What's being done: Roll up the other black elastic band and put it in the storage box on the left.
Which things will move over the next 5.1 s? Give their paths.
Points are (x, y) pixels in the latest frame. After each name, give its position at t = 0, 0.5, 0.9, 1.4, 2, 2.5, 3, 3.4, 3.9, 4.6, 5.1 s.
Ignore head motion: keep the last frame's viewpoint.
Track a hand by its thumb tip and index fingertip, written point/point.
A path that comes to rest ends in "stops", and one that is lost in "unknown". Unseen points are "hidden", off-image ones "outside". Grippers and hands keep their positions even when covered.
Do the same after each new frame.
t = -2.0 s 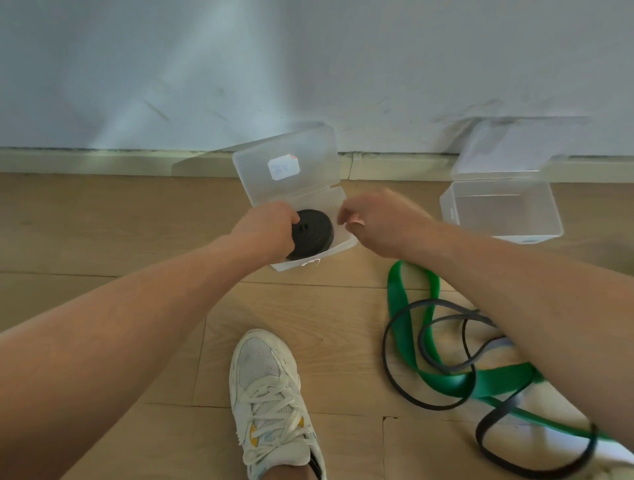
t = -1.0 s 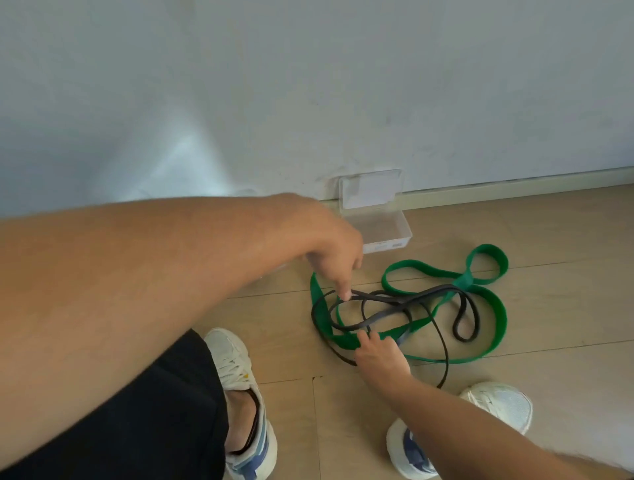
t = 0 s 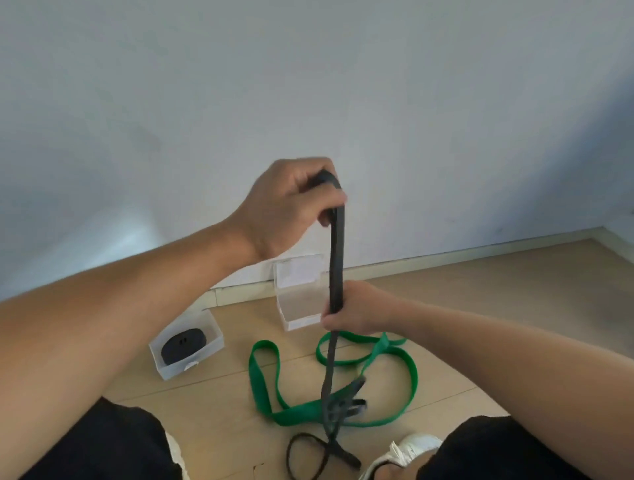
black elastic band: (335, 312) (417, 206) (418, 239) (315, 332) (311, 328) (326, 325) (322, 320) (316, 312) (320, 317) (328, 322) (327, 323)
left hand: (338, 194)/(328, 212) (279, 237)/(292, 236) (308, 277)/(308, 271) (319, 261)/(321, 261) (313, 225)/(305, 231) (308, 232)/(309, 231) (311, 224)/(316, 226) (311, 223)/(314, 228) (320, 235)/(319, 239) (310, 234)/(318, 244) (322, 253)/(306, 254)
right hand: (322, 322)/(328, 325) (450, 212)/(446, 189) (450, 238)/(430, 219) (318, 299)/(332, 281) (316, 260)/(314, 246) (313, 253)/(315, 249) (314, 238)/(318, 233) (320, 233)/(320, 226) (313, 241)/(307, 232) (309, 242)/(305, 234) (305, 258)/(304, 251)

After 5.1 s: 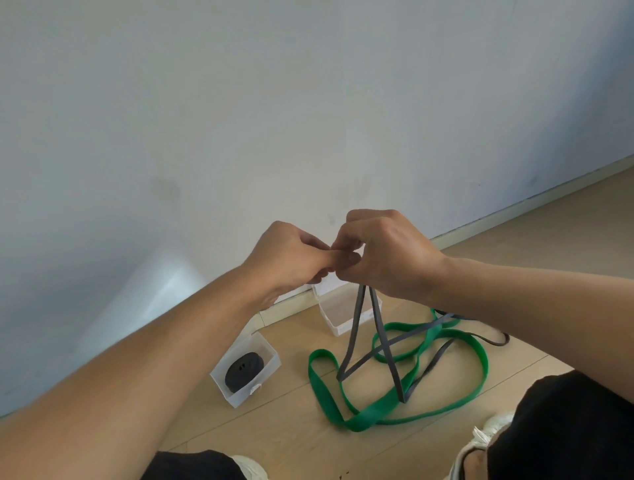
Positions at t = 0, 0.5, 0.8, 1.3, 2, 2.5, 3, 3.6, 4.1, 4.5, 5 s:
black elastic band: (378, 322) (372, 315) (372, 305) (386, 306) (389, 305) (383, 299) (392, 305) (387, 300) (401, 289) (395, 289) (405, 291)
left hand: (358, 255)/(341, 259) (335, 242)/(347, 255) (326, 228)/(354, 242) (344, 244)/(357, 249) (349, 245)/(354, 248) (331, 219)/(356, 229) (350, 240)/(365, 258) (340, 229)/(350, 238) (324, 219)/(347, 241) (343, 224)/(356, 242) (362, 239)/(360, 249)
right hand: (342, 264)/(339, 257) (320, 261)/(320, 246) (317, 243)/(321, 236) (330, 251)/(326, 239) (329, 252)/(327, 239) (320, 240)/(322, 224) (327, 250)/(333, 244) (333, 241)/(326, 225) (333, 235)/(333, 227) (327, 252)/(331, 239) (337, 248)/(325, 236)

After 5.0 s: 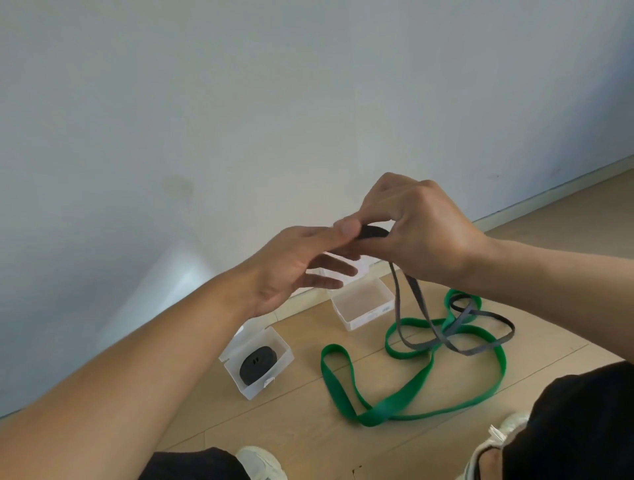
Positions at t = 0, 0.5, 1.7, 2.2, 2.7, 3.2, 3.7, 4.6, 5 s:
black elastic band: (414, 287) (403, 295) (366, 218) (334, 218) (335, 220) (331, 218) (334, 219) (347, 222) (343, 228)
left hand: (369, 234)/(369, 244) (368, 241)/(373, 250) (353, 209)/(367, 227) (330, 195)/(355, 222) (322, 197)/(359, 240) (316, 190)/(347, 243) (316, 192)/(362, 242) (334, 195)/(356, 248) (339, 211)/(351, 246)
right hand: (344, 243)/(332, 231) (332, 251)/(325, 222) (338, 217)/(320, 197) (328, 238)/(319, 208) (341, 222)/(333, 214) (341, 215)/(331, 205) (340, 228)/(332, 214) (342, 225)/(327, 217) (332, 243)/(324, 224)

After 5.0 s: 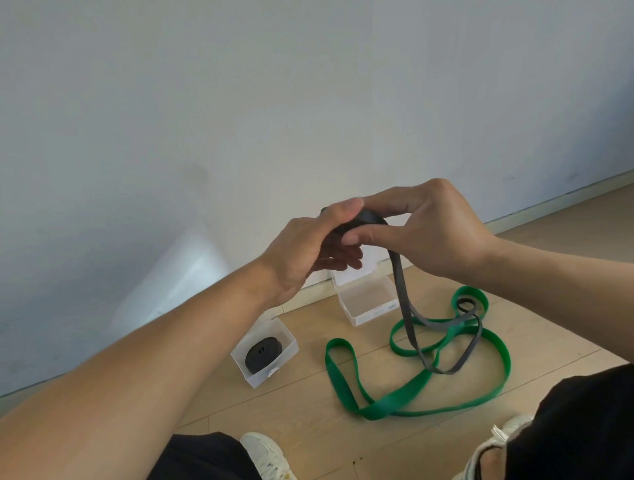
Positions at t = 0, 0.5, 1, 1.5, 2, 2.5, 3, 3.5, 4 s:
black elastic band: (363, 220) (356, 207) (387, 242) (332, 213) (339, 217) (339, 211) (348, 220) (348, 219) (342, 210)
left hand: (360, 202)/(368, 239) (345, 180)/(379, 234) (374, 236)/(370, 252) (317, 180)/(369, 225) (368, 207)/(360, 241) (323, 182)/(368, 248) (337, 190)/(359, 254) (353, 186)/(375, 233) (322, 175)/(369, 248)
right hand: (351, 233)/(344, 215) (358, 210)/(349, 201) (349, 246)/(340, 230) (331, 232)/(332, 219) (345, 232)/(348, 226) (350, 220)/(346, 218) (338, 224)/(330, 206) (346, 210)/(336, 212) (342, 212)/(339, 214)

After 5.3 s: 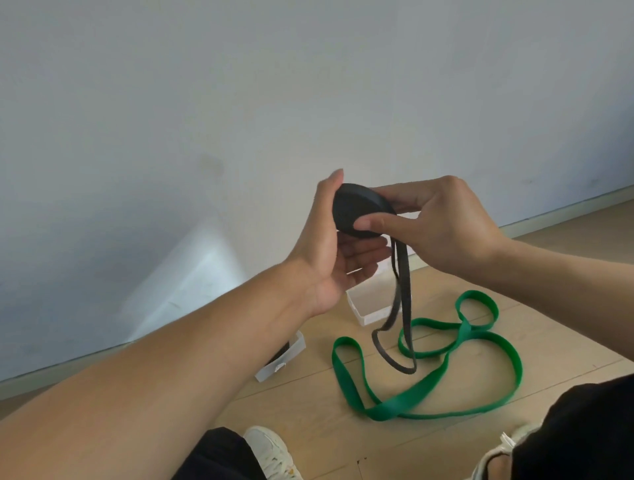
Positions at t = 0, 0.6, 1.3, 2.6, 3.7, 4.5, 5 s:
black elastic band: (359, 209) (361, 211) (357, 238) (345, 222) (347, 237) (349, 250) (348, 222)
left hand: (351, 174)/(391, 224) (357, 177)/(391, 230) (373, 196)/(369, 210) (336, 175)/(338, 196) (351, 184)/(350, 205) (367, 205)/(362, 218) (339, 176)/(346, 193)
right hand: (360, 219)/(352, 202) (363, 217)/(355, 204) (367, 222)/(365, 228) (359, 201)/(369, 189) (358, 205)/(367, 194) (359, 219)/(355, 201) (369, 197)/(383, 192)

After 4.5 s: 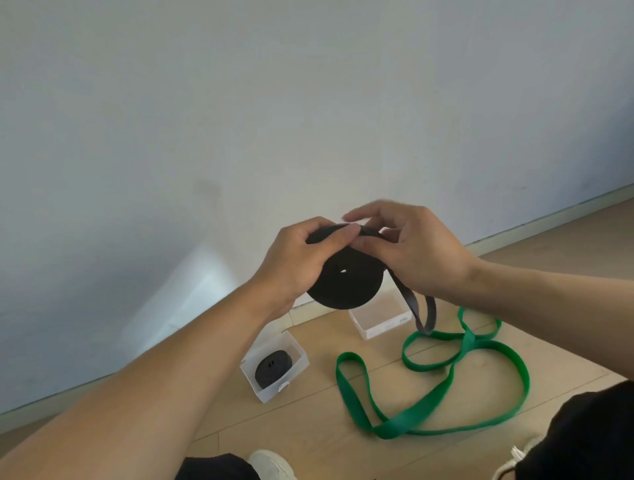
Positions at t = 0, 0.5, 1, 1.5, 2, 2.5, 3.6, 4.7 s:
black elastic band: (344, 269) (342, 241) (333, 249) (334, 241) (341, 284) (300, 270) (305, 291) (327, 250)
left hand: (359, 224)/(356, 236) (331, 197)/(339, 212) (327, 198)/(336, 215) (310, 204)/(331, 215) (350, 234)/(352, 247) (294, 226)/(300, 238) (309, 250)/(316, 261) (305, 213)/(314, 224)
right hand: (352, 239)/(347, 220) (361, 217)/(375, 211) (361, 236)/(353, 207) (363, 228)/(362, 210) (364, 257)/(355, 239) (395, 226)/(394, 229) (376, 261)/(369, 260) (361, 243)/(365, 238)

